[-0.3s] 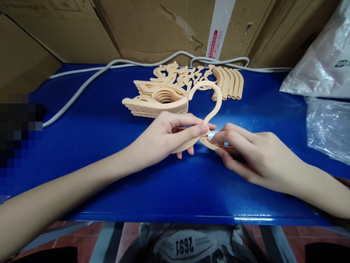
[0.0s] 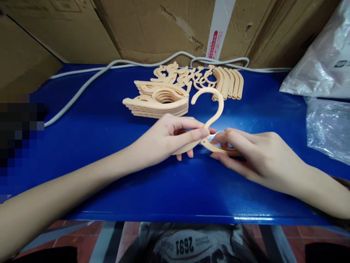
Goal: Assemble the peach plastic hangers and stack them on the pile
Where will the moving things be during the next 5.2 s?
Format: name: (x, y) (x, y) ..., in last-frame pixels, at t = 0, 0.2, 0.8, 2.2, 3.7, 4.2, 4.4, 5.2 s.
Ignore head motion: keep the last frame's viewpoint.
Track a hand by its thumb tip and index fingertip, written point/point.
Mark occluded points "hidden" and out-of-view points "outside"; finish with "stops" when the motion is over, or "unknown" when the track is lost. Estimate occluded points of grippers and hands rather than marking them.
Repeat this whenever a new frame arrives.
peach hanger hook with one arm: (208, 124) (208, 126) (208, 127) (208, 132) (207, 127) (208, 131) (207, 131) (208, 134)
left hand: (211, 133)/(211, 144) (209, 134)/(205, 148) (211, 134)/(211, 144) (211, 141)/(206, 153) (208, 133)/(214, 141) (213, 138)/(204, 152) (214, 142)/(212, 150) (215, 145)/(208, 154)
right hand: (216, 153)/(214, 146) (216, 153)/(214, 146) (217, 149)/(217, 144) (217, 153)/(223, 151) (218, 153)/(219, 151) (217, 152)/(222, 149) (216, 154)/(222, 152) (217, 149)/(221, 148)

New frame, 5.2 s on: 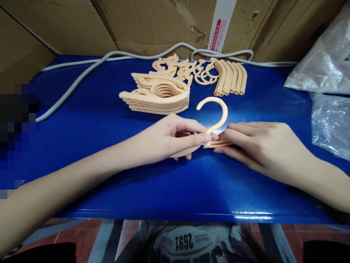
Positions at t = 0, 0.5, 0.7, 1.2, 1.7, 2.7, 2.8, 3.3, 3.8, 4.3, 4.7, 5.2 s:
peach hanger hook with one arm: (211, 130) (210, 134) (211, 134) (211, 137) (211, 135) (209, 126) (210, 127) (210, 132) (209, 137) (210, 133) (210, 132) (211, 137)
left hand: (218, 142)/(209, 151) (213, 142)/(212, 149) (213, 145)/(209, 149) (215, 147)/(212, 152) (213, 146)/(210, 149) (212, 133)/(213, 144) (213, 138)/(215, 144) (213, 143)/(215, 149) (215, 150)/(213, 153) (213, 144)/(212, 150) (213, 144)/(214, 148) (211, 147)/(211, 155)
right hand: (220, 146)/(223, 145) (219, 151)/(225, 148) (219, 152)/(224, 150) (219, 153)/(223, 150) (219, 154)/(223, 152) (221, 149)/(224, 149) (221, 151)/(222, 148) (219, 154)/(221, 150) (218, 153)/(223, 151) (217, 152)/(217, 147) (222, 150)/(229, 147) (221, 153)/(227, 148)

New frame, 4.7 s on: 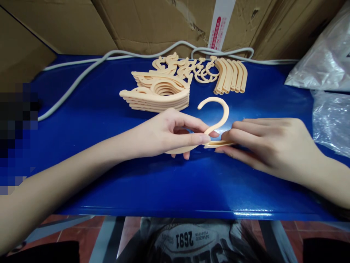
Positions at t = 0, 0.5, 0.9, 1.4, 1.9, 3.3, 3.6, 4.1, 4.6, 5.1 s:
peach hanger hook with one arm: (210, 129) (211, 135) (211, 130) (212, 126) (213, 126) (208, 123) (207, 128) (211, 134) (231, 140) (235, 139)
curved peach hanger arm: (225, 143) (225, 146) (226, 145) (227, 141) (229, 139) (237, 105) (233, 105) (225, 109) (226, 101) (224, 106)
left hand: (213, 141)/(214, 145) (211, 145)/(211, 153) (211, 139)/(216, 146) (212, 133)/(218, 137) (213, 135)/(215, 142) (207, 136)/(198, 129) (207, 141)/(200, 130) (210, 148)/(201, 136) (207, 147)/(202, 138) (205, 139)/(203, 134)
right hand: (222, 147)/(229, 145) (221, 151)/(227, 146) (223, 150)/(228, 146) (222, 147)/(223, 144) (221, 145)/(226, 142) (227, 135)/(223, 132) (221, 141)/(212, 127) (219, 142)/(217, 129) (232, 121)/(233, 124) (236, 120)/(229, 120)

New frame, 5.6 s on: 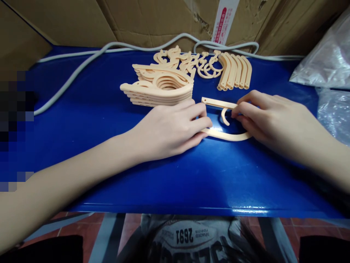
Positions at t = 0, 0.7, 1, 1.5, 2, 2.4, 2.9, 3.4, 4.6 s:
peach hanger hook with one arm: (240, 136) (239, 137) (239, 137) (241, 136) (236, 135) (266, 124) (265, 126) (265, 126) (244, 128)
curved peach hanger arm: (227, 105) (227, 110) (228, 110) (229, 110) (228, 107) (259, 101) (255, 104) (255, 103) (241, 118)
small peach hanger end clip: hidden hidden hidden hidden hidden hidden (172, 49) (173, 53) (206, 148)
left hand: (207, 131)/(206, 127) (203, 120)/(203, 118) (204, 123)/(204, 121) (205, 122)/(206, 122) (203, 109)/(206, 113) (179, 18)/(180, 32) (181, 48)/(167, 55) (182, 54)/(170, 56) (227, 154)/(204, 146)
right hand: (242, 117)/(235, 116) (235, 121)/(233, 119) (241, 126)/(237, 122) (248, 139)/(240, 140) (234, 145)/(240, 148) (238, 152)/(241, 165) (234, 151)/(238, 162) (232, 152)/(236, 161) (231, 146)/(217, 140)

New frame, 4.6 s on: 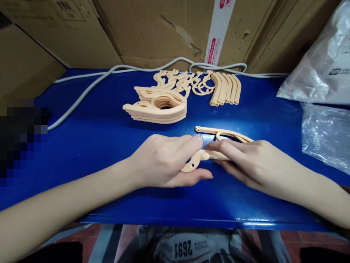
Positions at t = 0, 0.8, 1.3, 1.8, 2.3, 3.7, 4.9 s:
peach hanger hook with one arm: (230, 142) (249, 133) (252, 133) (261, 133) (268, 132) (247, 136) (246, 133)
curved peach hanger arm: (227, 133) (236, 115) (236, 114) (243, 113) (249, 109) (232, 121) (231, 118)
small peach hanger end clip: (194, 162) (196, 135) (194, 144) (195, 150) (192, 147) (195, 152) (190, 151)
left hand: (210, 168)/(194, 159) (196, 135)/(195, 145) (201, 148)/(195, 154) (207, 157)/(192, 156) (206, 152)/(190, 156) (204, 162)/(180, 151) (198, 152)/(187, 151)
right hand: (218, 159)/(207, 153) (217, 151)/(212, 145) (217, 153)/(214, 146) (221, 157)/(212, 147) (220, 154)/(212, 143) (219, 160)/(209, 151) (216, 157)/(212, 150)

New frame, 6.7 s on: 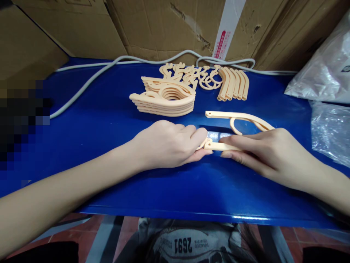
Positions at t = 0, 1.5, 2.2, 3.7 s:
peach hanger hook with one arm: (257, 129) (252, 131) (252, 132) (247, 134)
curved peach hanger arm: (242, 116) (237, 120) (237, 120) (233, 123)
small peach hanger end clip: (202, 145) (201, 150) stops
left hand: (211, 150)/(191, 142) (209, 152)/(193, 149) stops

